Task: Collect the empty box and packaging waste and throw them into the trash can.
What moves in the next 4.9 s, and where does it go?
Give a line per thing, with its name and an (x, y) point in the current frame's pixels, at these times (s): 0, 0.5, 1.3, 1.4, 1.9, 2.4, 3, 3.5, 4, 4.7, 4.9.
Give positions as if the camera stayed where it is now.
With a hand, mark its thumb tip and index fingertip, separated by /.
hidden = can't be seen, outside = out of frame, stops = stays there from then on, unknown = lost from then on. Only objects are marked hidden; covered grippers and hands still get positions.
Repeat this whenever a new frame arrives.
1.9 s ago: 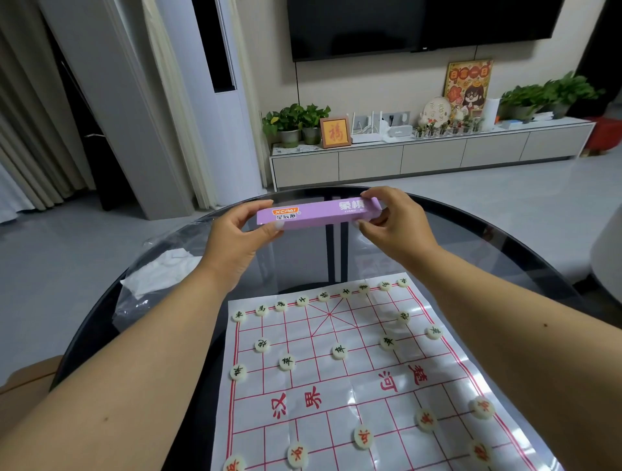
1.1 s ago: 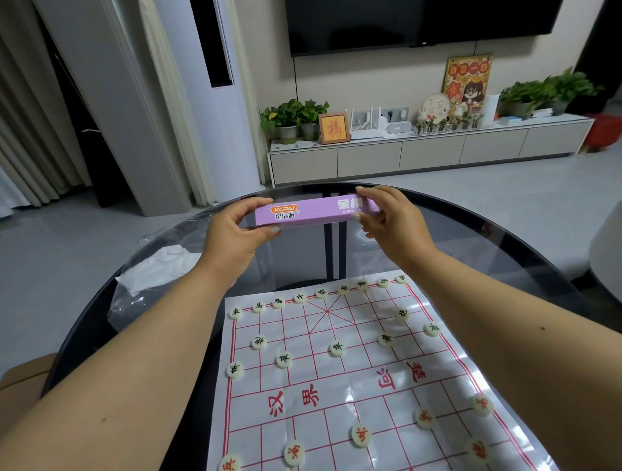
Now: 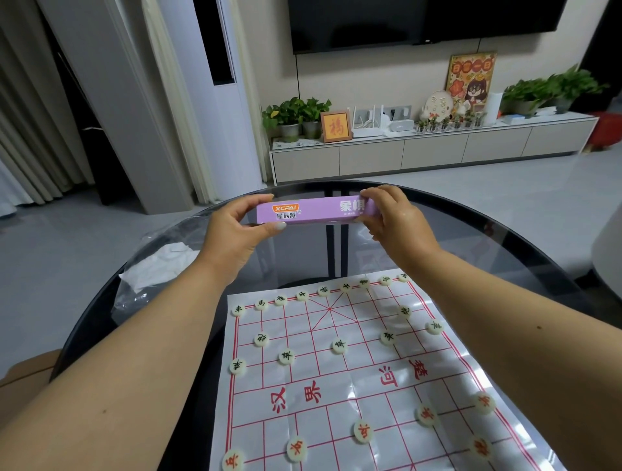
purple chess box: (318, 210) (317, 213) (319, 213) (318, 210) (323, 215) (409, 220) (471, 253) (478, 262) (496, 255) stops
paper chessboard with pieces: (348, 384) (348, 384) (348, 384) (348, 384) (348, 384) (348, 384) (348, 384) (348, 384) (348, 384) (348, 356) (347, 335)
left hand: (282, 223)/(273, 197) (281, 225)/(276, 209) (276, 222)/(275, 208) (277, 222)/(272, 204) (273, 207)/(280, 217) (361, 183)/(384, 215) (479, 198)/(487, 235) (509, 209)/(495, 253) (329, 208)/(333, 237) (298, 280)/(301, 294) (300, 267)/(300, 273)
right hand: (362, 217)/(364, 190) (359, 211)/(361, 200) (355, 206)/(366, 196) (352, 205)/(366, 191) (374, 192)/(371, 206) (516, 190)/(476, 210) outside/(583, 269) outside/(598, 283) (447, 210)/(430, 239) (335, 274)/(342, 289) (331, 262)/(340, 271)

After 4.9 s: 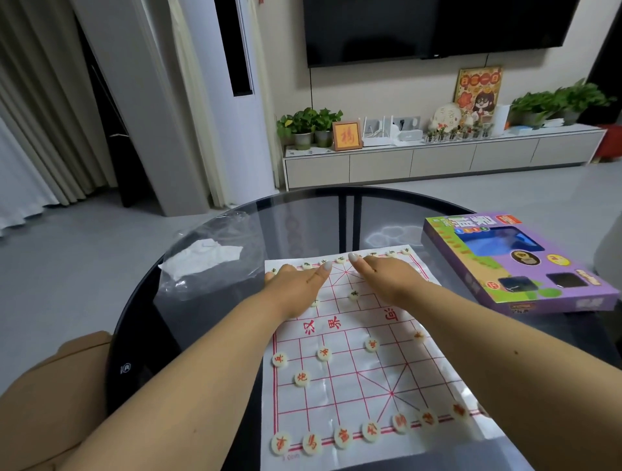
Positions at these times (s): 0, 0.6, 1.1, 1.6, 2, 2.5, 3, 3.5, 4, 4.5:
clear plastic wrapper: (209, 257) (209, 257) (204, 260) (200, 240) (192, 284) (191, 309) (195, 303) (223, 352) (270, 330) (285, 388)
left hand: (324, 258)/(321, 265) (235, 274)/(217, 268) (220, 277)/(216, 285) (201, 254)/(197, 259) (209, 316)/(202, 317) (138, 287)/(118, 287) (142, 308)/(136, 265) (213, 342)/(206, 297) (218, 301)/(162, 236) (237, 357)/(229, 344)
right hand: (350, 254)/(356, 264) (333, 240)/(342, 259) (308, 244)/(318, 264) (276, 226)/(263, 254) (258, 231)/(241, 259) (229, 224)/(203, 254) (265, 249)/(247, 234) (277, 277)/(288, 270) (314, 302)/(391, 206) (331, 327)/(331, 316)

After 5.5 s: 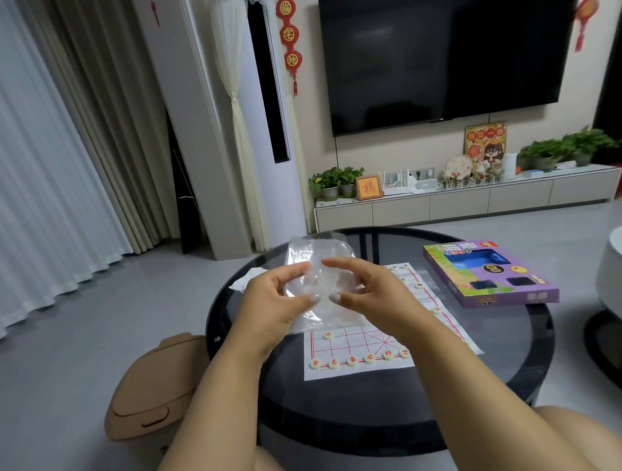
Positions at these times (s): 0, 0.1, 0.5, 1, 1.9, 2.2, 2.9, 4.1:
clear plastic wrapper: (322, 285) (320, 285) (332, 303) (336, 283) (271, 305) (243, 314) (226, 317) (164, 344)
white tissue: (247, 280) (247, 280) (247, 280) (247, 280) (247, 280) (247, 280) (250, 295) (165, 335)
left hand: (321, 295)/(310, 261) (320, 298)/(311, 262) (333, 299)/(331, 298) (323, 291)/(329, 271) (253, 287)/(261, 302) (222, 303)/(235, 316) (220, 319)/(225, 314) (162, 322)/(182, 322)
right hand: (327, 292)/(320, 255) (332, 293)/(329, 255) (333, 273)/(337, 255) (335, 274)/(348, 234) (281, 278)/(274, 292) (264, 275)/(264, 290) (257, 298)/(263, 289) (172, 340)/(164, 351)

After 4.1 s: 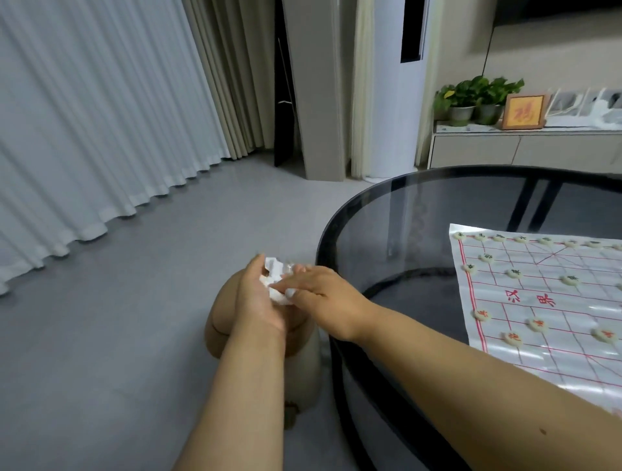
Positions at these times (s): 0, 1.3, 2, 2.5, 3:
clear plastic wrapper: (272, 284) (234, 329) hidden hidden hidden
white tissue: (278, 279) (243, 326) hidden hidden hidden
brown trash can lid: (233, 306) (255, 288) (253, 288) (259, 300) (258, 300)
left hand: (271, 254)/(295, 261) (232, 323)/(236, 308) (231, 317)/(232, 306) (237, 312)/(255, 320) (234, 316)/(253, 322)
right hand: (287, 287)/(273, 294) (263, 326)/(265, 295) (282, 316)/(276, 275) (255, 331)/(280, 309) (258, 316)/(285, 314)

